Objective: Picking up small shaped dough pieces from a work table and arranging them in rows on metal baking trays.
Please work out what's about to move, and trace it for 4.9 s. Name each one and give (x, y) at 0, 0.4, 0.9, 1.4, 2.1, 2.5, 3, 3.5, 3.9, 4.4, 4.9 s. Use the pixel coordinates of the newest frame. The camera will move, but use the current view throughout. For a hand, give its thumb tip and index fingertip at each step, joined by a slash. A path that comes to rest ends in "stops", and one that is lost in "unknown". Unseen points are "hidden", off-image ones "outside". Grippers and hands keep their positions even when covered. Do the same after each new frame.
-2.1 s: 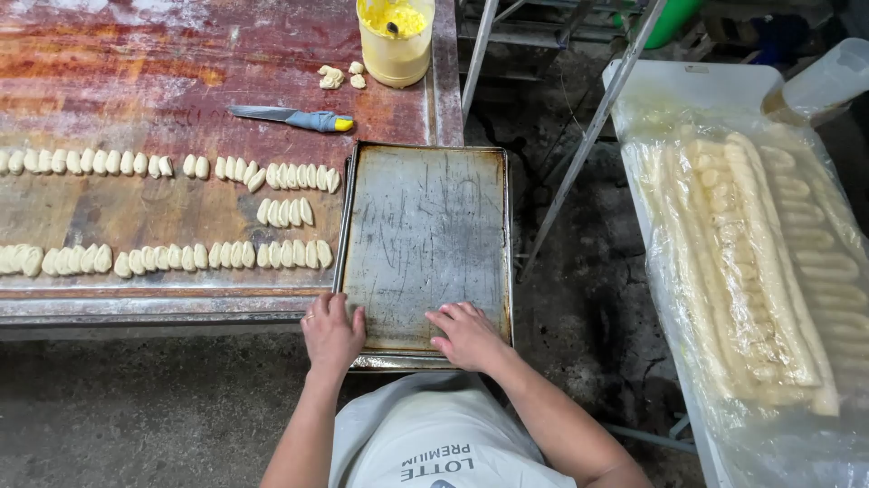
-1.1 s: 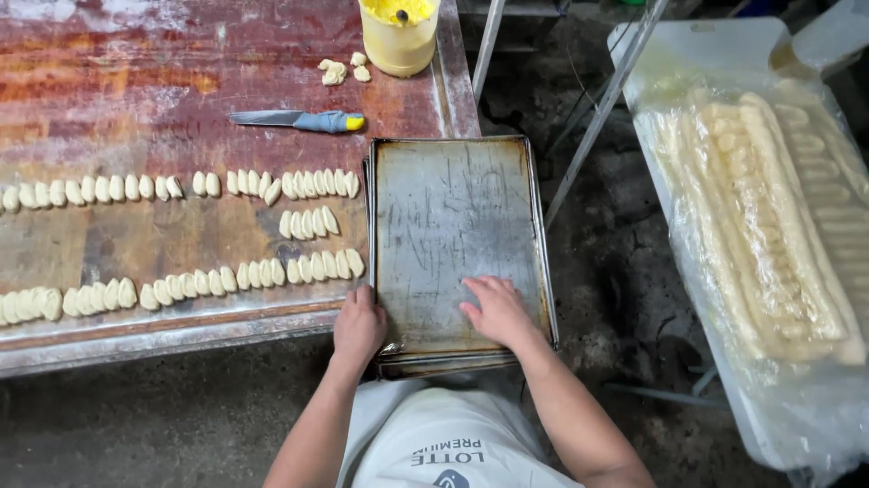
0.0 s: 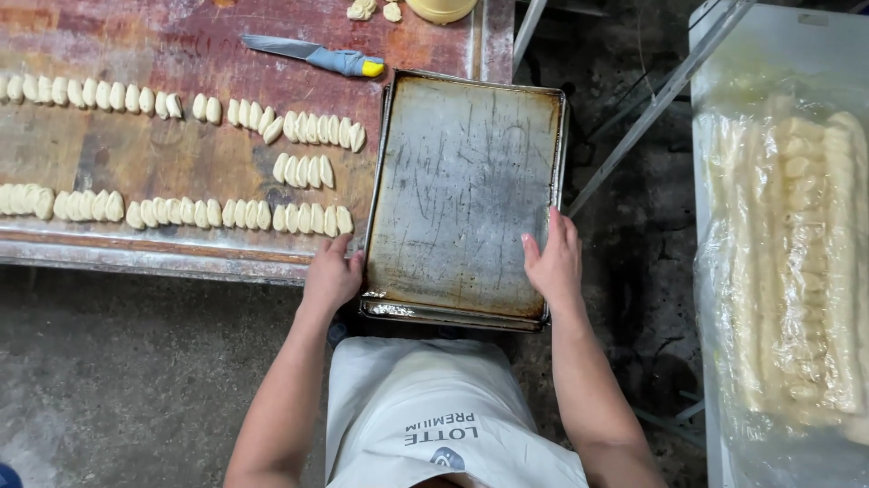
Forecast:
bunch of dough pieces: (316, 218) (316, 218) (304, 221) (322, 220) (410, 270) stops
bunch of dough pieces: (304, 171) (304, 171) (304, 171) (304, 171) (304, 171) (304, 171) (303, 176) (304, 170) (455, 251) (466, 275) (469, 273)
left hand: (357, 255)/(350, 241) (292, 220)/(285, 203) (298, 217)/(302, 211) (316, 223)/(312, 217) (402, 258)/(404, 252) (362, 230)/(364, 216) (301, 173)/(305, 169) (304, 182)/(297, 170) (451, 247)/(449, 242) (458, 258)/(458, 257) (380, 198)/(380, 189)
right hand: (526, 238)/(554, 208) (351, 234)/(349, 214) (316, 217)/(319, 216) (325, 225)/(335, 225) (424, 270)/(422, 259) (417, 237)/(417, 223) (302, 167)/(301, 158) (310, 174)/(321, 179) (460, 251)/(467, 251) (480, 265)/(479, 261) (401, 207)/(400, 192)

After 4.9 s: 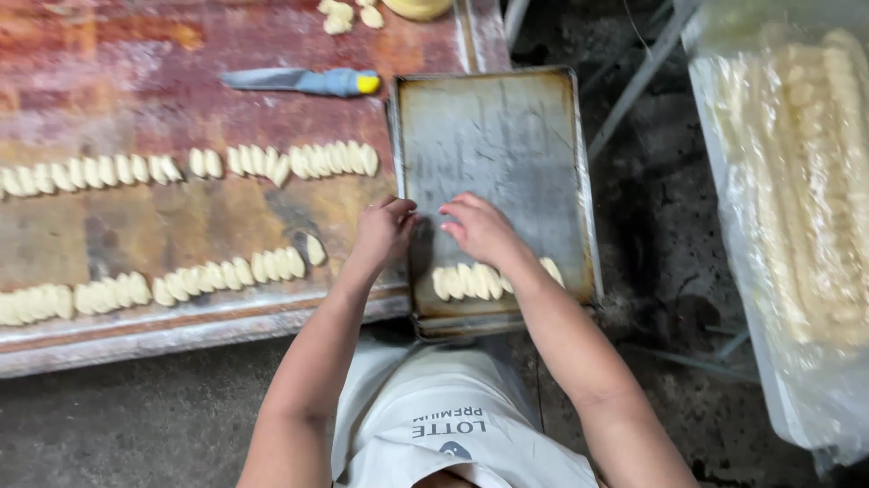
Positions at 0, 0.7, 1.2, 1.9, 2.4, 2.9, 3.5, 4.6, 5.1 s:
bunch of dough pieces: (346, 159) (343, 159) (340, 163) (334, 158) (455, 244) (463, 257) (448, 258) stops
bunch of dough pieces: (280, 165) (280, 165) (280, 165) (280, 165) (280, 165) (280, 165) (287, 170) (296, 172) (521, 248)
left hand: (417, 218)/(414, 209) (328, 164)/(330, 152) (325, 156)/(329, 156) (334, 165)/(334, 158) (444, 241)/(444, 235) (445, 249)/(454, 241) (272, 172)/(268, 165) (299, 173)/(293, 168) (510, 236)/(511, 230)
right hand: (445, 225)/(439, 210) (360, 158)/(356, 144) (363, 151)/(364, 151) (352, 159)/(358, 160) (463, 235)/(467, 232) (473, 258)/(472, 246) (324, 172)/(322, 159) (308, 176)/(311, 174) (527, 238)/(527, 237)

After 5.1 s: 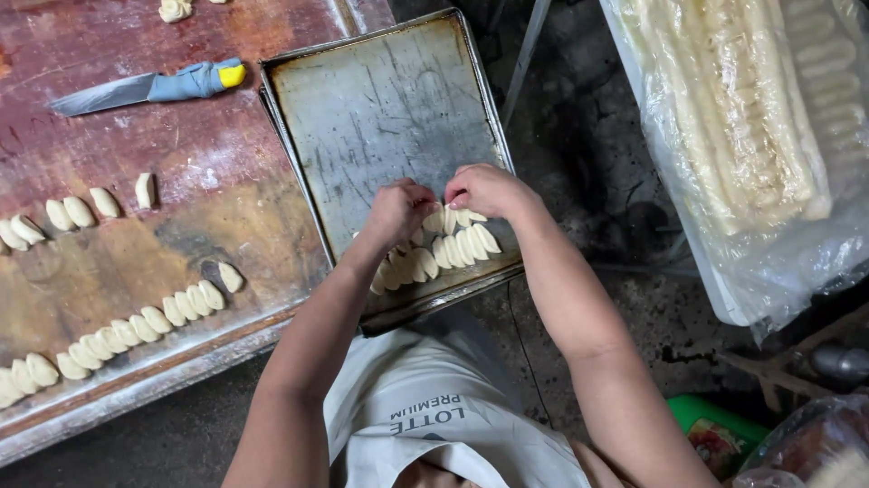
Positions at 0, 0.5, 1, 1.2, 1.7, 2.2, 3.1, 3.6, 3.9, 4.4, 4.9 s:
stack of metal baking trays: (394, 165) (394, 165) (394, 165) (394, 165) (394, 165) (394, 165) (384, 194) (305, 203) (290, 201) stops
bunch of dough pieces: (445, 220) (346, 250) stops
bunch of dough pieces: (200, 297) (200, 297) (209, 305) (203, 305) (205, 302) (378, 211) (319, 235) stops
bunch of dough pieces: (82, 210) (82, 210) (82, 210) (82, 210) (82, 210) (82, 210) (82, 210) (82, 210) (82, 210) (67, 220) (50, 220)
left hand: (436, 206)/(435, 200) (405, 215)/(406, 204) (171, 292)/(165, 289) (180, 302)/(183, 294) (196, 297)/(195, 293) (361, 202)/(361, 202) (295, 241)/(289, 232) (206, 234)/(206, 235) (60, 240)/(63, 234) (25, 230)/(29, 221) (51, 231)/(50, 224)
right hand: (451, 206)/(452, 205) (432, 190)/(424, 177) (236, 280)/(232, 269) (226, 289)/(226, 285) (201, 294)/(208, 292) (375, 197)/(378, 200) (452, 144)/(471, 137) (340, 153)/(356, 120) (165, 186)/(170, 175) (123, 202)/(122, 192) (89, 204)/(89, 191)

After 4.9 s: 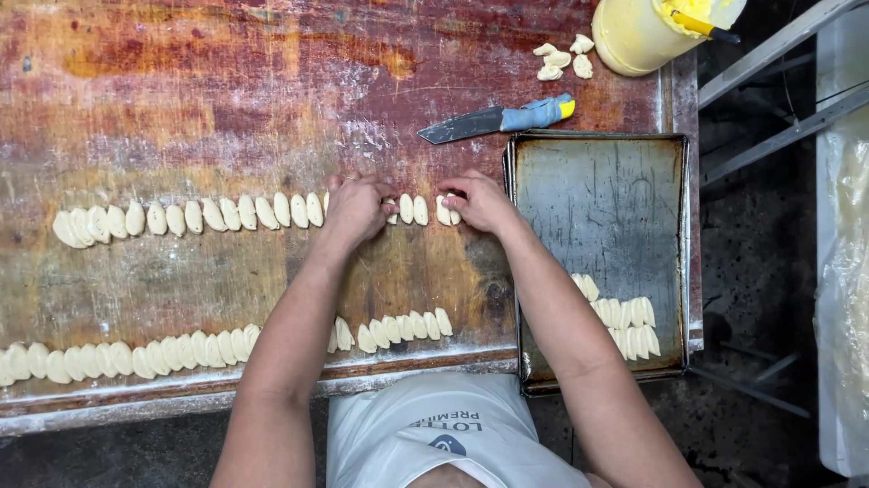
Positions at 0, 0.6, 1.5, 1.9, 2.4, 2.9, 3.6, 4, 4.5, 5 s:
bunch of dough pieces: (421, 210) (418, 211) (637, 278) (629, 290) (622, 292) stops
bunch of dough pieces: (415, 325) (415, 325) (415, 325) (415, 325) (422, 326) (410, 330) (554, 265) (565, 267) stops
bunch of dough pieces: (297, 210) (297, 210) (297, 210) (297, 210) (297, 210) (297, 210) (297, 210) (297, 210) (324, 215) (324, 220)
left hand: (393, 211)/(392, 205) (401, 202)/(404, 197) (625, 273)/(624, 268) (609, 279)/(605, 274) (405, 301)/(400, 296) (400, 323)/(400, 317) (530, 259)/(527, 253) (452, 248)/(451, 238) (302, 212)/(304, 199) (318, 215)/(316, 207)
right hand: (445, 203)/(441, 190) (425, 206)/(422, 197) (629, 265)/(631, 266) (630, 276)/(622, 276) (446, 315)/(440, 304) (414, 326)/(419, 319) (561, 256)/(557, 259) (485, 240)/(476, 225) (340, 214)/(338, 198) (329, 213)/(335, 210)

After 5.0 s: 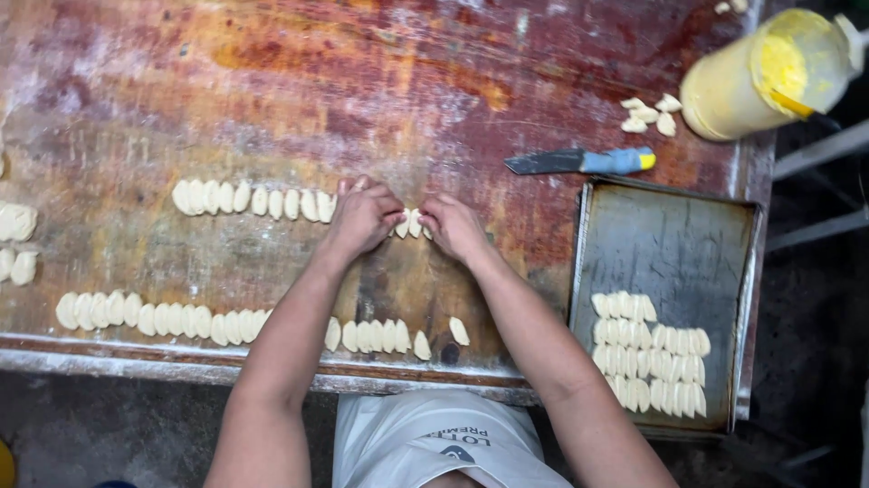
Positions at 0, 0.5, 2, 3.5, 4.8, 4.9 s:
bunch of dough pieces: (411, 224) (672, 297) (698, 321) (683, 315) stops
bunch of dough pieces: (377, 336) (377, 336) (377, 336) (399, 335) (622, 282) (622, 282)
left hand: (405, 218)/(404, 211) (656, 298)/(656, 293) (684, 314)/(695, 302) (385, 323)/(389, 312) (545, 188)/(544, 167) (543, 167)/(535, 158)
right hand: (416, 218)/(421, 216) (669, 291)/(672, 293) (715, 328)/(717, 323) (406, 328)/(408, 321) (665, 283)/(657, 266) (666, 298)/(660, 281)

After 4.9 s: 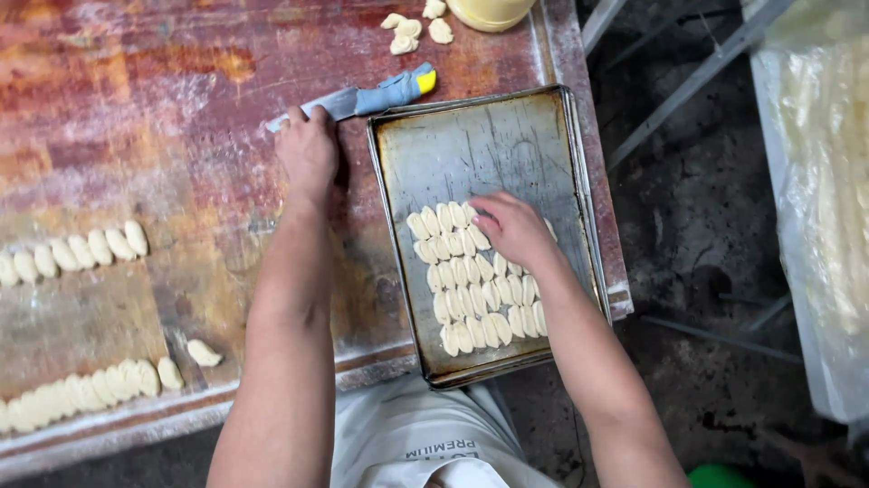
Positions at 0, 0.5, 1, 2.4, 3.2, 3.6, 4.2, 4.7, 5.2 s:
stack of metal baking trays: (489, 233) (488, 221) (485, 230) (309, 265) stops
knife with blue and yellow handle: (354, 102) (351, 84) stops
bunch of dough pieces: (148, 375) (148, 375) (148, 375) (148, 375) (103, 393) (90, 401) (319, 240) (294, 251) (294, 251)
left hand: (331, 124)/(318, 117) (390, 215)/(378, 212) (403, 267)/(393, 248) (131, 300)/(125, 278) (122, 370)/(129, 356) (132, 370)/(136, 362) (331, 224)/(331, 218) (309, 239)/(306, 218) (171, 262)/(167, 251)
right hand: (474, 221)/(468, 205) (560, 228)/(576, 214) (562, 232)/(587, 224) (260, 317)/(266, 308) (149, 368)/(152, 362) (136, 373)/(142, 366) (344, 225)/(347, 221) (328, 209)/(327, 195) (314, 256)/(315, 247)

